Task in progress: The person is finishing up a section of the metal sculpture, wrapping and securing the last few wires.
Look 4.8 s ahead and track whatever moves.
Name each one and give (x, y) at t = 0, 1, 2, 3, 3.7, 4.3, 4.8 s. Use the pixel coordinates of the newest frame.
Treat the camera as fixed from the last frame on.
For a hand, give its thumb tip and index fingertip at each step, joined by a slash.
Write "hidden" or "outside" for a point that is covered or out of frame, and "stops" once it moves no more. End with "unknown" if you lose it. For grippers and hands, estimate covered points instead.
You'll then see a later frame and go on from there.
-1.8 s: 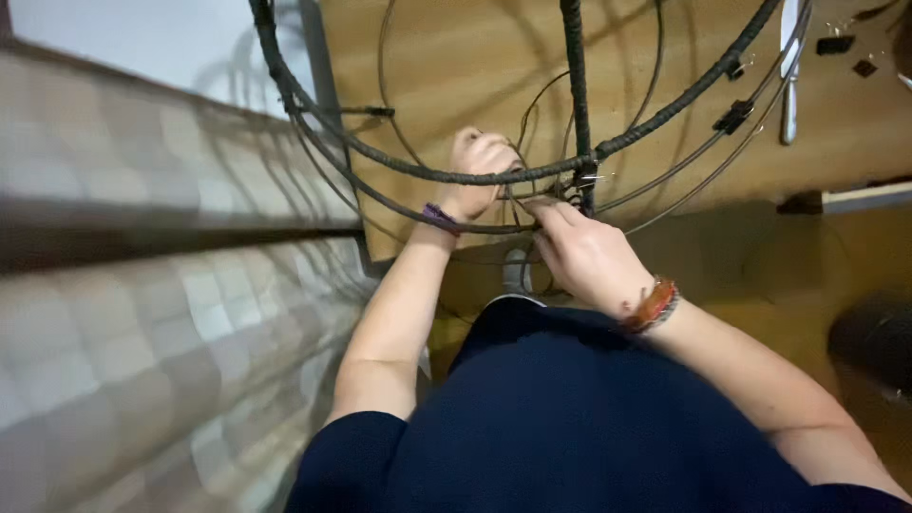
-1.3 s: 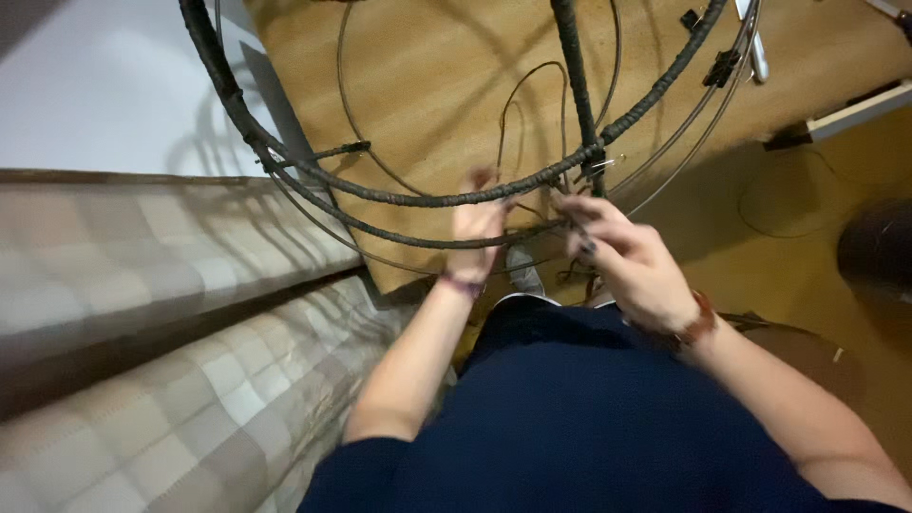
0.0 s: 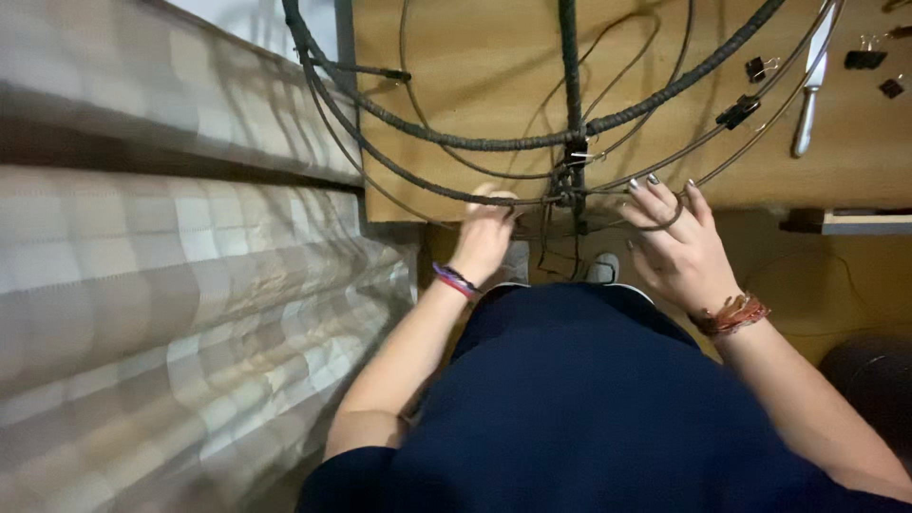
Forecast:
brown wrapping cord: (606, 225) (541, 199) (585, 240) (548, 211) (545, 191) (529, 234) (525, 220)
left hand: (519, 220)/(519, 221) (534, 179)/(546, 142) (516, 218)/(528, 217) (523, 224)/(519, 229) (578, 166)/(559, 156) (526, 238)/(540, 228) (531, 234)/(537, 240)
right hand: (635, 253)/(624, 213) (526, 235)/(517, 236) (657, 258)/(615, 249) (648, 330)/(610, 335) (526, 228)/(534, 213) (537, 270)/(508, 272) (554, 259)/(532, 250)

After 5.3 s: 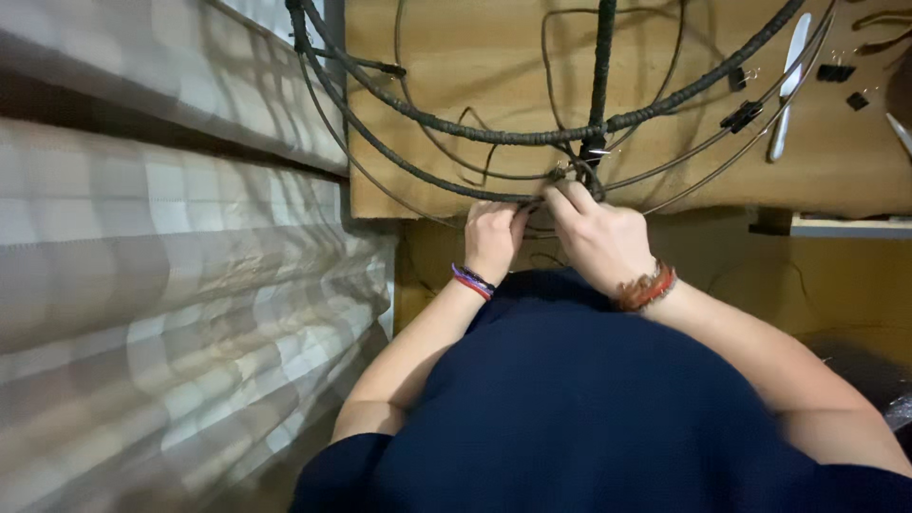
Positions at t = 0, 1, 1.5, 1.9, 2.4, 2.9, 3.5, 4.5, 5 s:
brown wrapping cord: (539, 207) (554, 179) (566, 187) (544, 208) (541, 192) (545, 200) (536, 233) (558, 198) (556, 199)
black binder clip: (741, 117) (741, 117) (741, 117) (741, 117) (741, 117) (744, 118) (539, 201) (528, 198) (528, 198)
left hand: (530, 214)/(527, 217) (564, 170)/(547, 146) (564, 166)/(574, 142) (523, 213)/(528, 205) (526, 215)/(525, 204) (531, 221)/(524, 212) (534, 216)/(542, 223) (575, 232)/(570, 213) (559, 258)/(565, 251)
right hand: (559, 219)/(547, 197) (535, 227)/(553, 197) (554, 219)/(540, 221) (538, 243)/(520, 239) (628, 267)/(602, 223) (744, 141)/(749, 108) (547, 228)/(555, 197) (605, 252)/(604, 238) (626, 240)/(623, 231)

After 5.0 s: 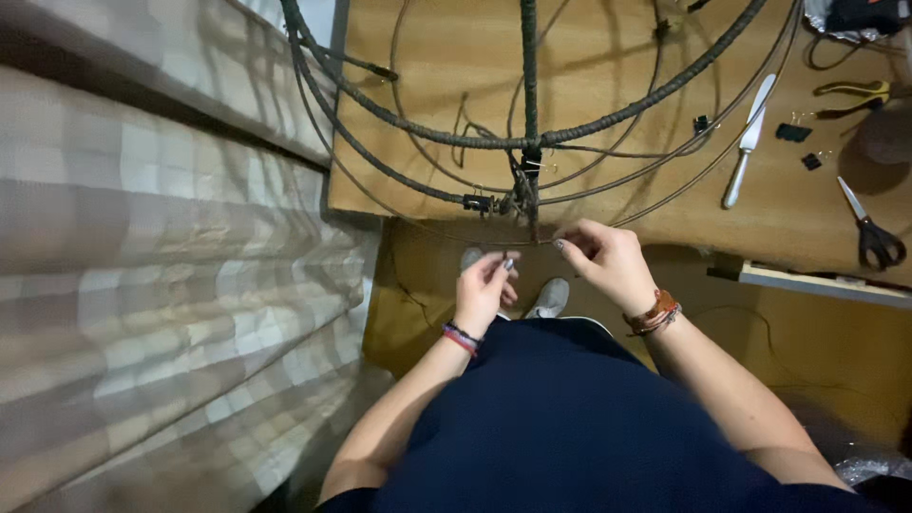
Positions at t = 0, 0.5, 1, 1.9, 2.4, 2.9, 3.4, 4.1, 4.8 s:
brown wrapping cord: (513, 211) (510, 211) (528, 216) (540, 302) (528, 199) (520, 183) (530, 197) (543, 255) (530, 275)
left hand: (509, 267)/(516, 261) (514, 224)/(523, 223) (478, 270)/(483, 260) (505, 299)/(519, 293) (537, 212)/(528, 201) (496, 198)/(502, 179) (519, 208)/(516, 189) (563, 336)/(565, 338) (512, 304)/(530, 308)
right hand: (563, 254)/(562, 245) (535, 251)/(530, 224) (509, 263)/(519, 258) (572, 327)/(570, 321) (549, 288)/(547, 274) (553, 266)/(549, 255) (559, 281)/(552, 271) (545, 329)/(544, 307) (566, 316)/(548, 315)

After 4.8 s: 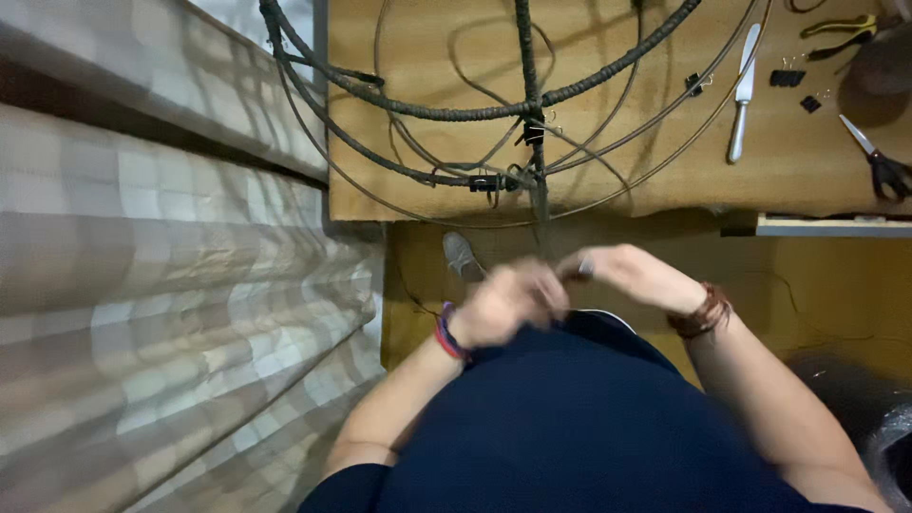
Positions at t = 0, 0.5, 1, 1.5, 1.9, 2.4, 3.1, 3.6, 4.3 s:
brown wrapping cord: (544, 242) (542, 239) (482, 227) (491, 297) (524, 216) (531, 188) (524, 198) (553, 203) (538, 237)
left hand: (530, 273)/(550, 275) (548, 305)/(549, 304) (462, 230)/(483, 228) (547, 285)/(571, 273) (528, 252)/(544, 236) (530, 184)/(513, 168) (527, 243)/(530, 233) (545, 293)/(551, 289) (540, 285)/(562, 294)
right hand: (588, 277)/(568, 282) (583, 263)/(553, 260) (591, 307)/(594, 306) (590, 231)/(577, 222) (533, 235)/(529, 216) (518, 230)/(521, 223) (540, 204)/(526, 206) (585, 225)/(547, 237) (585, 274)/(566, 280)

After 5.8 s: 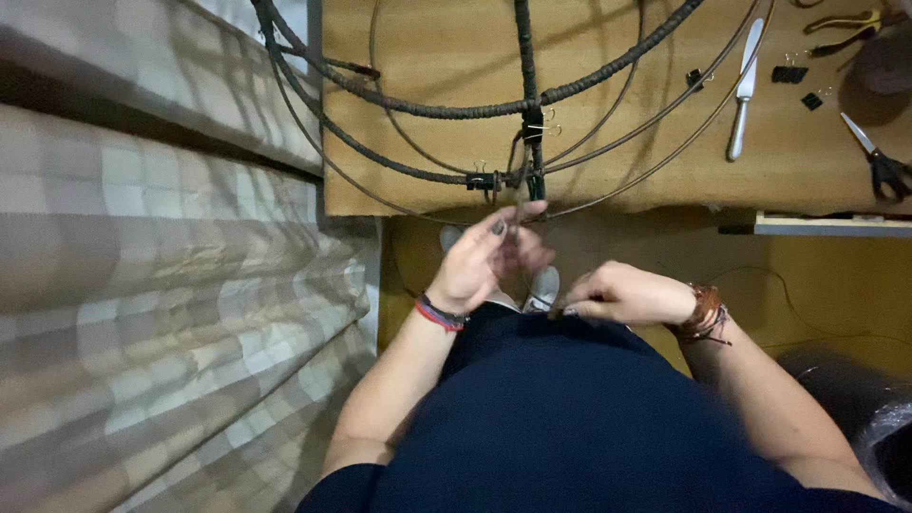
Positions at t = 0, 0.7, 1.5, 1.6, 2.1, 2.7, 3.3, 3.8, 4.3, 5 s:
brown wrapping cord: (520, 228) (545, 251) (545, 197) (576, 184) (528, 208) (553, 210) (537, 223) (519, 214) (516, 233) (573, 210)
left hand: (522, 260)/(553, 227) (522, 175)/(516, 184) (527, 236)/(534, 218) (524, 214)/(531, 198) (521, 228)/(544, 216) (539, 281)/(546, 280) (519, 264)/(549, 232) (537, 223)/(547, 209) (508, 249)/(548, 223) (560, 302)/(562, 288)
right hand: (569, 305)/(582, 314) (572, 306)/(582, 301) (571, 219)/(554, 223) (595, 235)/(574, 220) (553, 260)/(542, 255) (571, 242)/(532, 237) (558, 276)/(561, 287) (582, 257)/(569, 243) (553, 308)/(543, 295) (577, 223)/(563, 256)

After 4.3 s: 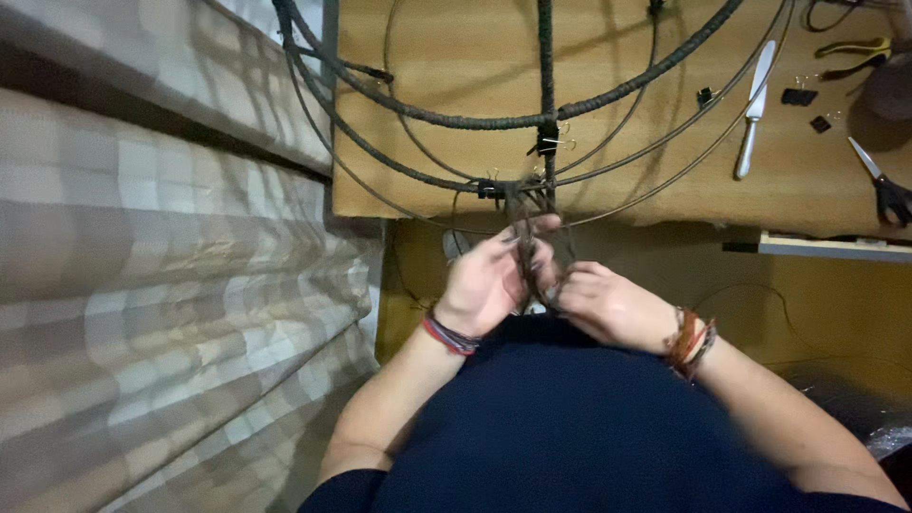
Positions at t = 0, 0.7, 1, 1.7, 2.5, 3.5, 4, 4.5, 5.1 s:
brown wrapping cord: (524, 245) (581, 224) (574, 234) (555, 240) (585, 237) (536, 230) (586, 228) (621, 209) (545, 231)
left hand: (517, 261)/(557, 236) (564, 314)/(567, 300) (565, 305)/(575, 305) (556, 221)/(577, 215) (584, 319)/(555, 321) (542, 270)/(533, 292) (538, 231)/(572, 215) (553, 269)/(554, 245) (568, 259)/(575, 260)
right hand: (559, 320)/(549, 307) (586, 237)/(570, 270) (592, 273)/(562, 279) (593, 291)/(583, 267) (609, 255)/(578, 254) (519, 178)/(505, 176) (610, 282)/(615, 296) (644, 235)/(615, 246) (611, 248)/(571, 238)

